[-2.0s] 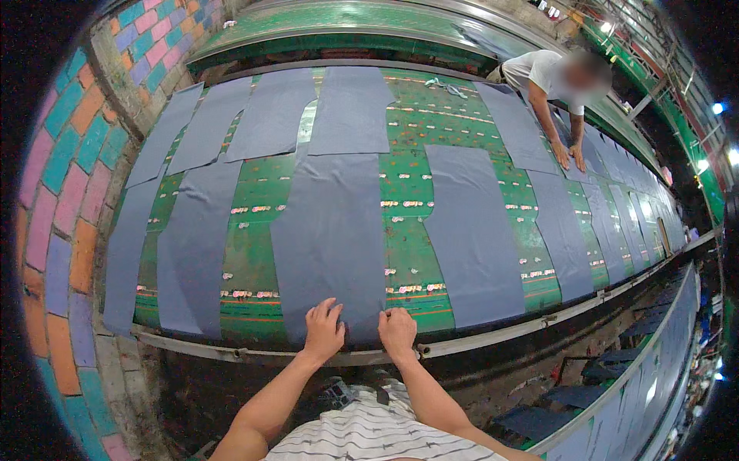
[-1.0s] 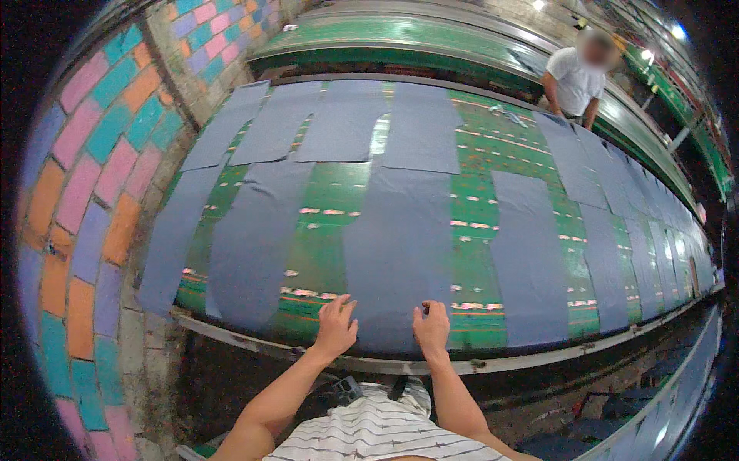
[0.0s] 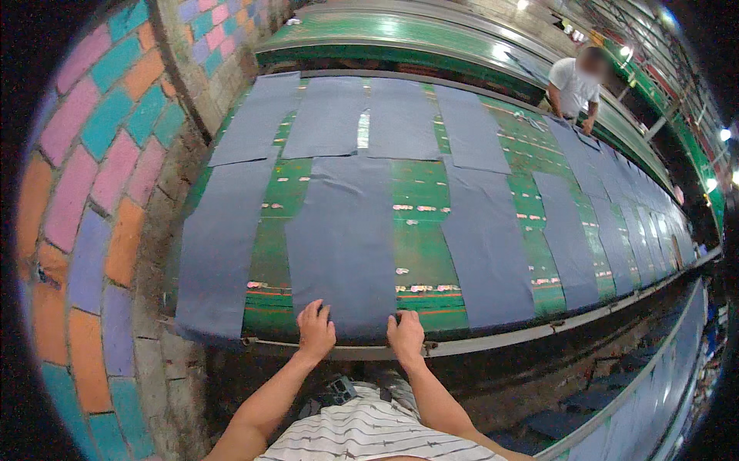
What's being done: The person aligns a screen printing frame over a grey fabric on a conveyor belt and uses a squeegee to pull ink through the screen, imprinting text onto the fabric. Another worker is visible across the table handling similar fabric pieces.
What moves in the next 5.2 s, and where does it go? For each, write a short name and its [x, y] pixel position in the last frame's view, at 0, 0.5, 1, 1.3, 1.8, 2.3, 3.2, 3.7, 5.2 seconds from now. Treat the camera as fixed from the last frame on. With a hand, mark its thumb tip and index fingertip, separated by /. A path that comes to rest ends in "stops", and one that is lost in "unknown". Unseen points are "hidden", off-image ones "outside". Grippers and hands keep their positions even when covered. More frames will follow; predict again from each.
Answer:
left hand: [330, 324]/[327, 307] [306, 324]/[302, 305] [279, 313]/[280, 295] [346, 329]/[357, 313] [490, 393]/[507, 384] [547, 384]/[563, 377] [398, 368]/[410, 348] [236, 325]/[235, 306] [218, 324]/[214, 306]
right hand: [392, 318]/[400, 315] [349, 310]/[355, 302] [311, 314]/[322, 300] [397, 344]/[419, 333] [514, 402]/[533, 399] [554, 401]/[571, 395] [429, 357]/[448, 334] [258, 330]/[258, 321] [218, 343]/[227, 335]

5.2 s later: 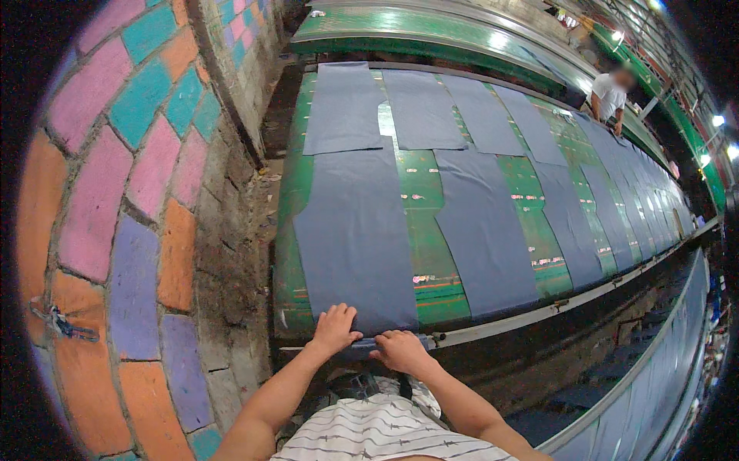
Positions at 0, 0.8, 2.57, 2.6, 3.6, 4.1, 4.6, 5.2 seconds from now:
left hand: [359, 334]/[352, 314] [497, 330]/[498, 317] [662, 294]/[663, 290] [663, 293]/[664, 289] [679, 273]/[680, 271] [682, 266]/[684, 264] [686, 257]/[687, 255] [689, 251]/[690, 248]
right hand: [374, 354]/[381, 342] [518, 341]/[523, 330] [663, 301]/[667, 299] [664, 300]/[667, 298] [681, 279]/[682, 278] [684, 270]/[685, 269] unknown

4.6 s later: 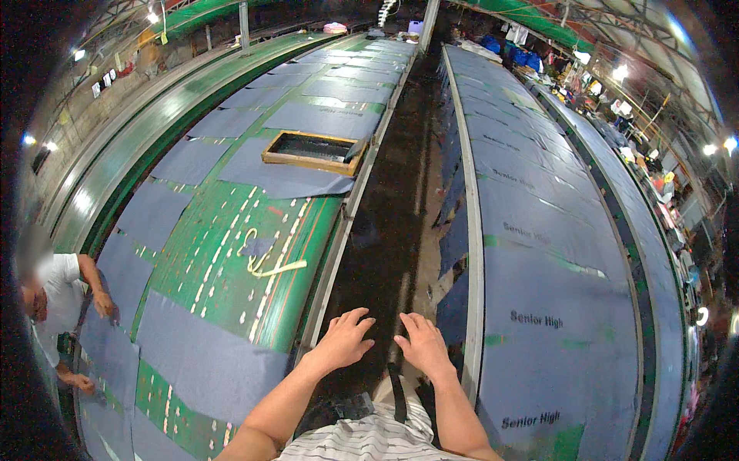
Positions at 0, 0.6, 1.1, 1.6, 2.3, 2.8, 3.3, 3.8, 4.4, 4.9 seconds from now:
wooden screen printing frame: [314, 151] [314, 151] [314, 151] [316, 155] [312, 165] [311, 160] [303, 157] [290, 198] [291, 305] [262, 376]
small grey squeegee: [353, 151] [353, 151] [353, 151] [353, 151] [356, 164] [357, 160] [354, 150] [351, 178] [354, 256] [319, 326]
left hand: [370, 344]/[372, 320] [391, 206]/[388, 189] [362, 158]/[354, 149] [326, 168]/[312, 170] [323, 180]/[312, 184] [324, 177]/[312, 180] [321, 174]/[308, 177] [321, 213]/[308, 222] [339, 315]/[329, 333] [309, 389]/[300, 408]

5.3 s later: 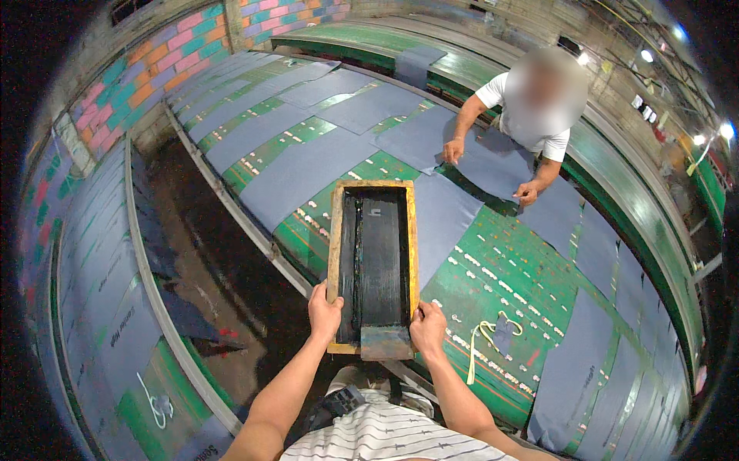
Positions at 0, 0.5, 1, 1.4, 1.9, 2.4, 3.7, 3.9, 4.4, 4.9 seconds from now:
wooden screen printing frame: [374, 265] [401, 244] [427, 267] [421, 273] [417, 270] [413, 268] stops
small grey squeegee: [386, 342] [385, 320] [391, 331] [383, 335] [380, 332] [375, 327] [374, 324] [374, 324] [379, 320] [381, 314]
left hand: [338, 298]/[327, 279] [358, 263]/[355, 243] [383, 275]/[385, 256] [378, 280]/[380, 263] [373, 277]/[375, 260] [369, 273]/[373, 256] [368, 272]/[371, 257] [368, 273]/[370, 257] [377, 267]/[380, 249] [376, 266]/[381, 249]
right hand: [417, 312]/[417, 304] [423, 302]/[427, 295] [431, 325]/[436, 319] [422, 331]/[428, 326] [420, 326]/[424, 322] [414, 323]/[419, 319] [410, 321]/[415, 317] [411, 321]/[417, 319] [375, 330]/[380, 316] [386, 321]/[387, 315]

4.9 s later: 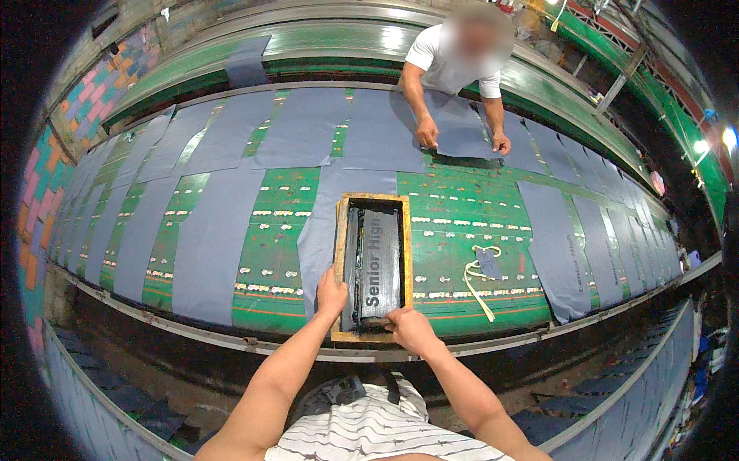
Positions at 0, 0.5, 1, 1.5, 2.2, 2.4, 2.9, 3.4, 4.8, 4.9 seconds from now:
small grey squeegee: [380, 322] [380, 313] [380, 229] [379, 215] [375, 215] [376, 214] [377, 233] [373, 268] [377, 334] [377, 334]
right hand: [394, 328]/[391, 322] [391, 324]/[386, 313] [386, 245]/[383, 239] [388, 217]/[387, 212] [380, 215]/[379, 212] [380, 213]/[378, 211] [381, 234]/[380, 230] [384, 271]/[380, 266] [410, 297]/[413, 295] [409, 299]/[411, 299]

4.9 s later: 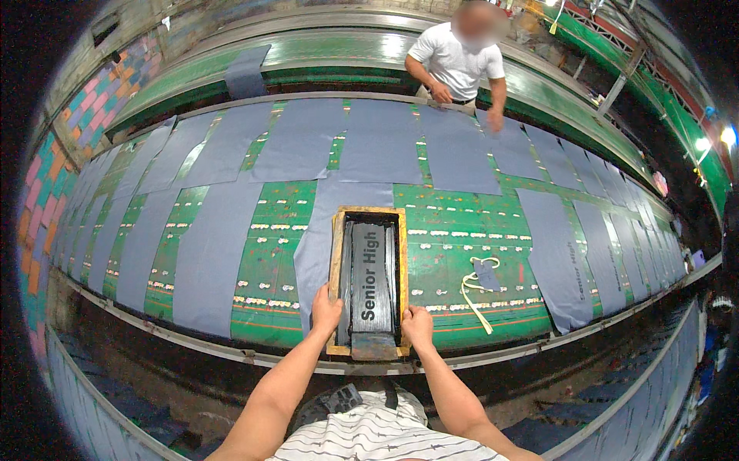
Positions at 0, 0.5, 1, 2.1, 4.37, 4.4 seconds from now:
wooden screen printing frame: [368, 281] [367, 278] [357, 263] [228, 261] [229, 276] [229, 275]
small grey squeegee: [373, 346] [372, 346] [363, 342] [229, 330] [230, 336] [229, 337]
left hand: [337, 301]/[329, 284] [336, 300]/[326, 283] [324, 291]/[313, 269] [205, 282]/[200, 262] [207, 292]/[203, 275] [208, 293]/[203, 276]
right hand: [404, 311]/[407, 311] [405, 313]/[406, 312] [401, 305]/[399, 300] [255, 302]/[260, 297] [250, 314]/[257, 311] [250, 314]/[257, 311]

